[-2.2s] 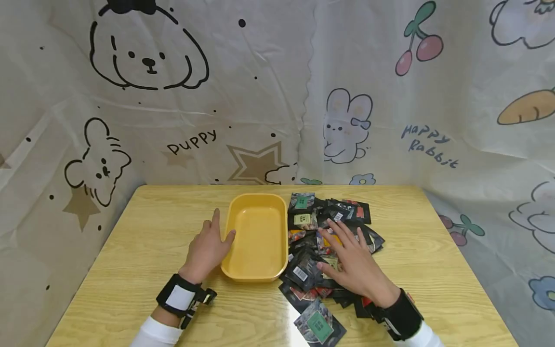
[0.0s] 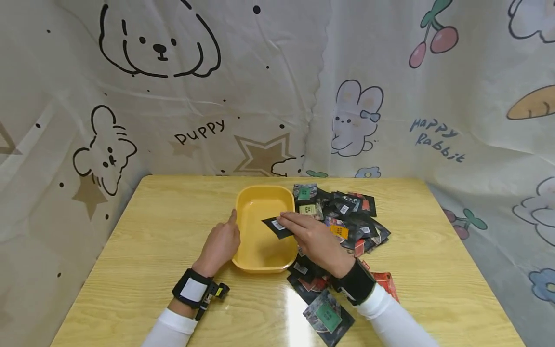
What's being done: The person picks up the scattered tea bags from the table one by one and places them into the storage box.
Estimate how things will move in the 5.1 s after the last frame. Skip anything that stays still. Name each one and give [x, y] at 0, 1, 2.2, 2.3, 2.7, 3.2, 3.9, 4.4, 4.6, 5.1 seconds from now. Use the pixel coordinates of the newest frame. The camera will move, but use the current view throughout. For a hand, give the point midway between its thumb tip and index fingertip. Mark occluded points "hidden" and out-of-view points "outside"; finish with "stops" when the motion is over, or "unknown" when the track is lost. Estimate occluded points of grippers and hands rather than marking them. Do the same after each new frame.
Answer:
black tea bag with barcode: [279, 227] [260, 250] stops
green-label tea bag: [328, 317] [326, 318] [315, 272] [305, 248] [266, 231] stops
red-label tea bag: [384, 285] [384, 285] [384, 285] [384, 285] [384, 285] [384, 285] [380, 291] [373, 237] [331, 217] [260, 210]
right hand: [280, 222] [313, 306] [303, 259] [297, 238] [272, 221] [335, 252] [362, 277] [358, 222] [320, 201] [274, 190]

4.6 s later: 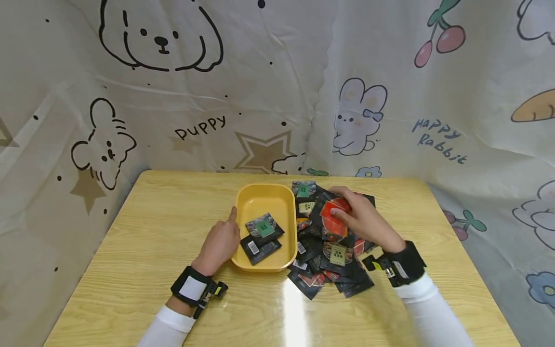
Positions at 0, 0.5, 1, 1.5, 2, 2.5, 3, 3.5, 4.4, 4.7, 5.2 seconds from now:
red-label tea bag: [333, 218] [261, 209] stops
orange-label tea bag: [338, 228] [338, 228] [338, 228] [334, 228] [327, 210] [269, 196] [260, 222] stops
cream-label tea bag: [337, 254] [337, 254] [337, 254] [337, 254] [337, 254] [337, 254] [337, 254] [337, 254] [347, 236] [320, 198] [265, 195]
right hand: [321, 200] [274, 188] [325, 203] [320, 231] [322, 213] [270, 197] [270, 217] [320, 231] [337, 232] [315, 200] [259, 194]

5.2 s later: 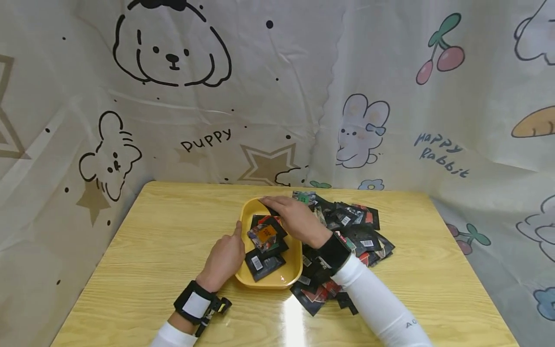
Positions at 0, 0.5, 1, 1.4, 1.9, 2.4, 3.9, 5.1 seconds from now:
cream-label tea bag: [270, 206] [269, 222] stops
black tea bag with barcode: [317, 257] [317, 257] [317, 257] [316, 250] [314, 245] [317, 226] [264, 244] [264, 244]
green-label tea bag: [304, 198] [304, 198] [304, 198] [304, 198] [304, 198] [304, 198] [299, 201] [275, 212]
right hand: [264, 205] [280, 210] [318, 239] [302, 258] [310, 247] [311, 222] [287, 201] [271, 213]

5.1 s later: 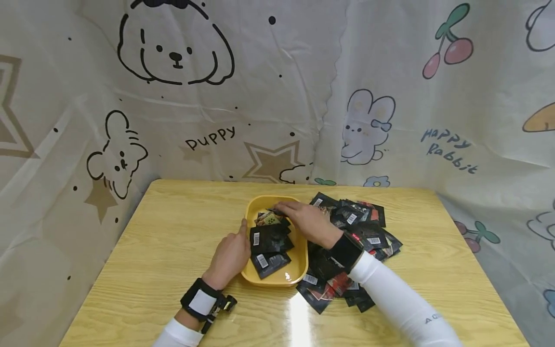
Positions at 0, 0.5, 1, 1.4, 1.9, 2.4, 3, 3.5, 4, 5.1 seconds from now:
green-label tea bag: [279, 210] [264, 221] stops
cream-label tea bag: hidden hidden [315, 216] [315, 207] [280, 203] [287, 220] stops
orange-label tea bag: [314, 228] [314, 228] [314, 228] [314, 228] hidden hidden [316, 223] [318, 215] [313, 199] [266, 260]
right hand: [275, 211] [298, 194] [303, 216] [307, 203] [280, 203] [276, 215] [306, 215] [311, 211] [306, 200] [322, 221]

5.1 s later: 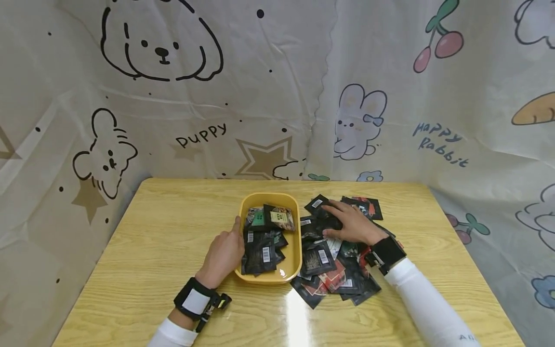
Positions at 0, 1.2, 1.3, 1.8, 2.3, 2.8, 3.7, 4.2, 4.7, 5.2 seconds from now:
black tea bag with barcode: [319, 206] [266, 189] [259, 199] [257, 222] stops
black tea bag with barcode: hidden [332, 220] [332, 220] [330, 221] [329, 223] [321, 223] [272, 224] stops
black tea bag with barcode: hidden [343, 222] [343, 222] [343, 222] [343, 222] [343, 222] [343, 222] [343, 222] [331, 222] [308, 206]
right hand: [315, 218] [266, 197] [260, 206] [298, 201] [324, 218] [314, 220] [269, 216] [319, 214] [327, 219] [309, 205]

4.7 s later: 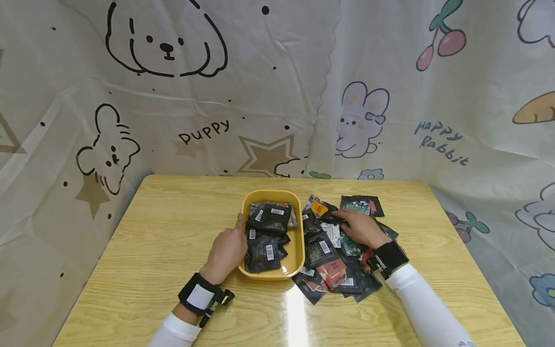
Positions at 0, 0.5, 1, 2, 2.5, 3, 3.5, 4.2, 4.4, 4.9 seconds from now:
black tea bag with barcode: [334, 218] [312, 202] [271, 254] [271, 254] [271, 254] [271, 254] hidden hidden hidden hidden
black tea bag with barcode: [370, 234] [370, 234] [370, 234] [370, 233] [375, 224] [298, 220] [276, 256] stops
right hand: [328, 217] [311, 202] [264, 249] [356, 235] [367, 219] [304, 216] unknown

